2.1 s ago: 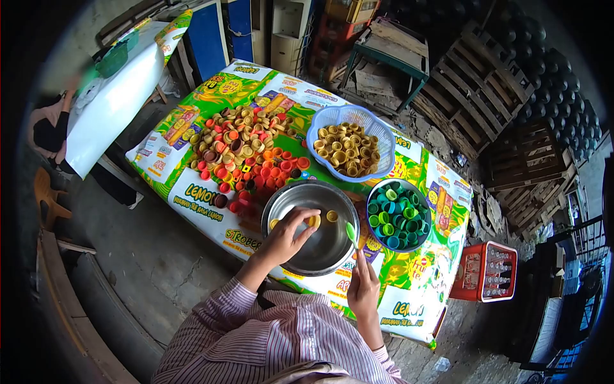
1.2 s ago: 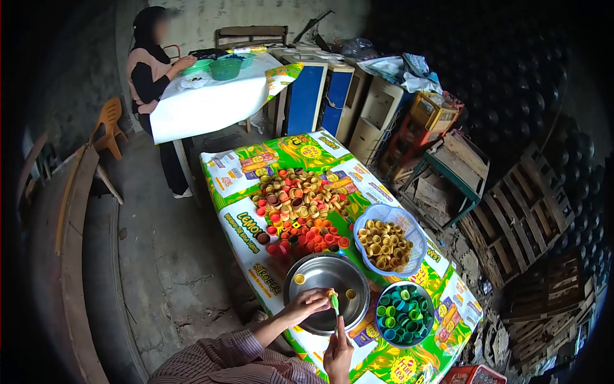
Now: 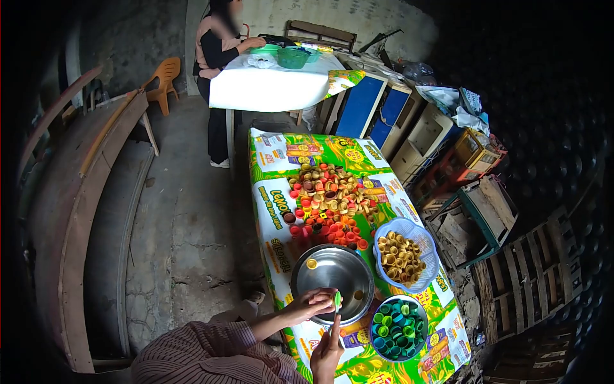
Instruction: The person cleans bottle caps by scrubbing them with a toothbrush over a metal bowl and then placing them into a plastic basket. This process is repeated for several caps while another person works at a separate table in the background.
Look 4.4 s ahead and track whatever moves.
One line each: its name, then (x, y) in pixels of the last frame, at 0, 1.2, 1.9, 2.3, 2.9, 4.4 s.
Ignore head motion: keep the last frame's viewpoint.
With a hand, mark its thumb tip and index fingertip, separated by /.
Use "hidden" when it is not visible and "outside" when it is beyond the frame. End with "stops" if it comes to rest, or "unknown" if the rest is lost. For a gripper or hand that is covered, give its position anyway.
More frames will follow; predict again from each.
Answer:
green and white toothbrush: (337, 313) (365, 308) (356, 316) (345, 303) (396, 257) (350, 282)
gold bottle cap: (333, 300) (345, 292) (325, 290) (324, 310) hidden hidden
left hand: (328, 300)/(336, 293) (343, 299)/(349, 288) (321, 297)/(329, 288) (317, 313)/(331, 298) (304, 282)/(313, 270) (300, 312)/(309, 302)
right hand: (328, 335)/(342, 317) (352, 331)/(365, 315) (338, 328)/(349, 321) (327, 310)/(321, 316) (381, 264)/(385, 268) (357, 294)/(358, 293)

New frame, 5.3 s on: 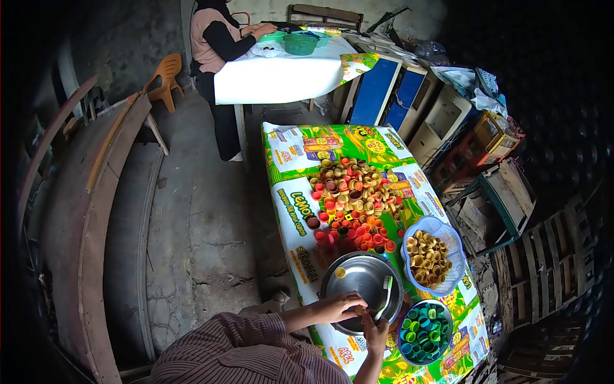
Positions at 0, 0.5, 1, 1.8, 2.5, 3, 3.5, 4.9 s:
green and white toothbrush: (387, 300) (388, 309) (400, 312) (391, 311) (382, 311) (375, 307) (379, 305) (390, 304)
gold bottle cap: (361, 310) (354, 301) (373, 280) (373, 283) (368, 285) (365, 290) (370, 288) (385, 289)
left hand: (357, 317)/(366, 306) (348, 305)/(354, 299) (371, 287)/(380, 278) (368, 293)/(378, 284) (364, 286)/(378, 280) (362, 286)/(372, 288) (372, 276)/(377, 294) (386, 288)/(394, 285)
right hand: (363, 312)/(363, 312) (367, 321)/(375, 316) (378, 323)/(390, 317) (377, 330)/(394, 315) (369, 333)/(389, 316) (364, 332)/(379, 313) (368, 330)/(384, 310) (372, 326)/(392, 308)

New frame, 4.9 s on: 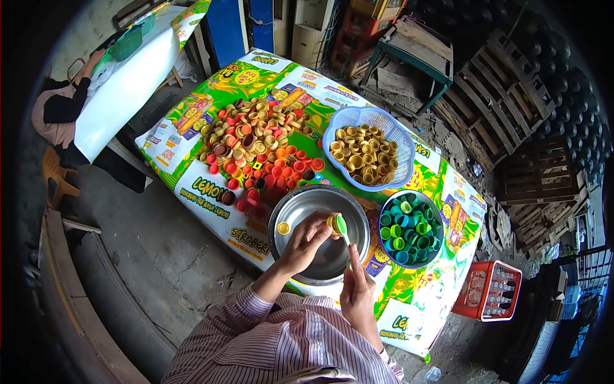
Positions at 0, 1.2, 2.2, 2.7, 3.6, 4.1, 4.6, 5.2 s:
green and white toothbrush: (347, 241) (371, 253) (394, 130) (359, 256) (361, 263) (341, 256) stops
gold bottle cap: (334, 224) (324, 235) hidden hidden hidden hidden hidden hidden
gold bottle cap: (283, 228) (283, 228) hidden hidden (320, 246) (320, 248) (318, 246) (313, 239)
left hand: (330, 229)/(338, 218) (315, 239)/(325, 226) (289, 227)/(289, 222) (309, 235)/(310, 228) (322, 242)/(320, 241) (324, 250)/(314, 230) (321, 254)/(314, 233) (317, 248)/(317, 222)
right hand: (345, 274)/(353, 245) (351, 272)/(361, 256) (379, 138)/(384, 151) (343, 268)/(359, 245) (342, 283)/(356, 260) (341, 278)/(345, 256) (343, 281)/(347, 261) (347, 282)/(353, 258)

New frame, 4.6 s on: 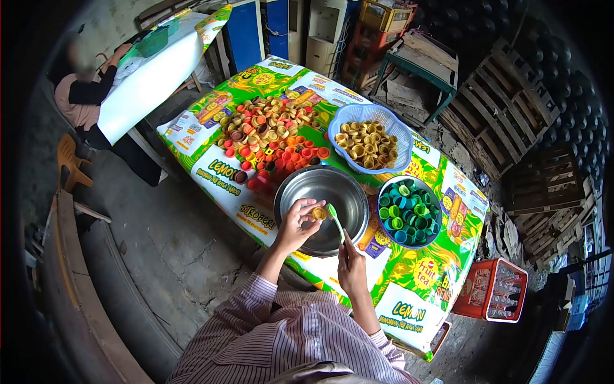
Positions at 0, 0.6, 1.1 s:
left hand: (321, 222)/(315, 201) (317, 217)/(318, 193) (312, 210)/(318, 199)

